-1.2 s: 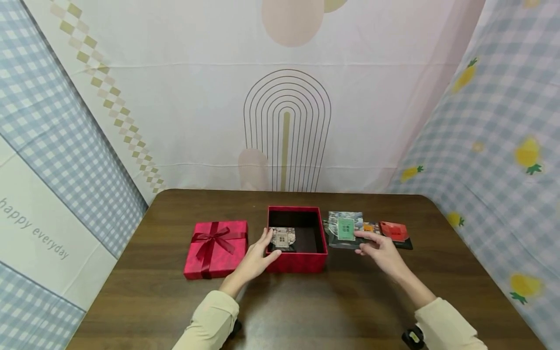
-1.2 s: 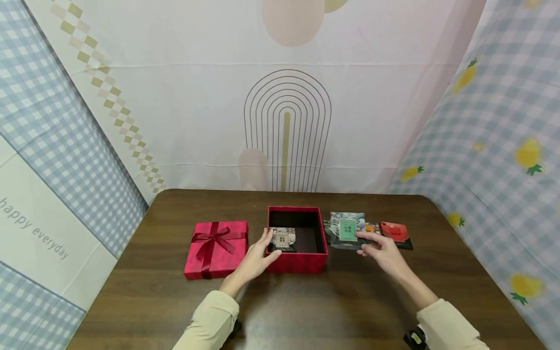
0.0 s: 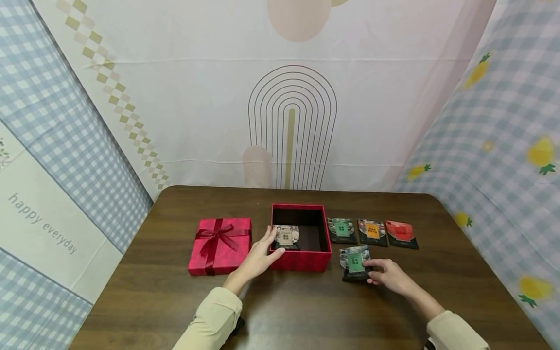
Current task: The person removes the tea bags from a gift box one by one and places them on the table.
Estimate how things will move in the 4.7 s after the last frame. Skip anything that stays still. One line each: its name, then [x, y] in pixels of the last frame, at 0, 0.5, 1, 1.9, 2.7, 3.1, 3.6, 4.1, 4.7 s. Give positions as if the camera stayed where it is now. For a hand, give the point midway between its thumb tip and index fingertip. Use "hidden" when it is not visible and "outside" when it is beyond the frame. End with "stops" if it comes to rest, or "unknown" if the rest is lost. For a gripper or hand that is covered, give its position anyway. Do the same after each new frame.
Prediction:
right hand: [367, 270] [361, 269] [359, 271] [321, 225] [294, 235] [295, 241] [292, 241] [293, 232] [290, 233]

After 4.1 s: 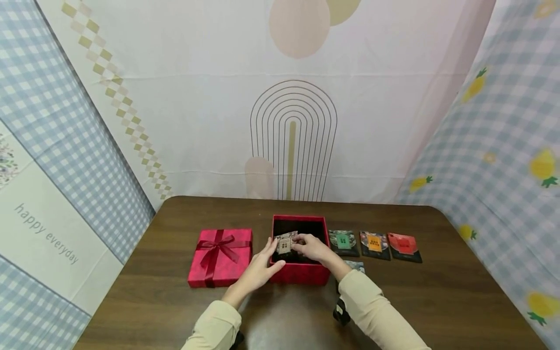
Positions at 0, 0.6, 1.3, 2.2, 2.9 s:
beige-label tea bag: [285, 244] [284, 238] [296, 231] [345, 242] [390, 275]
right hand: [293, 243] [290, 243] [307, 236] [357, 247] [402, 279]

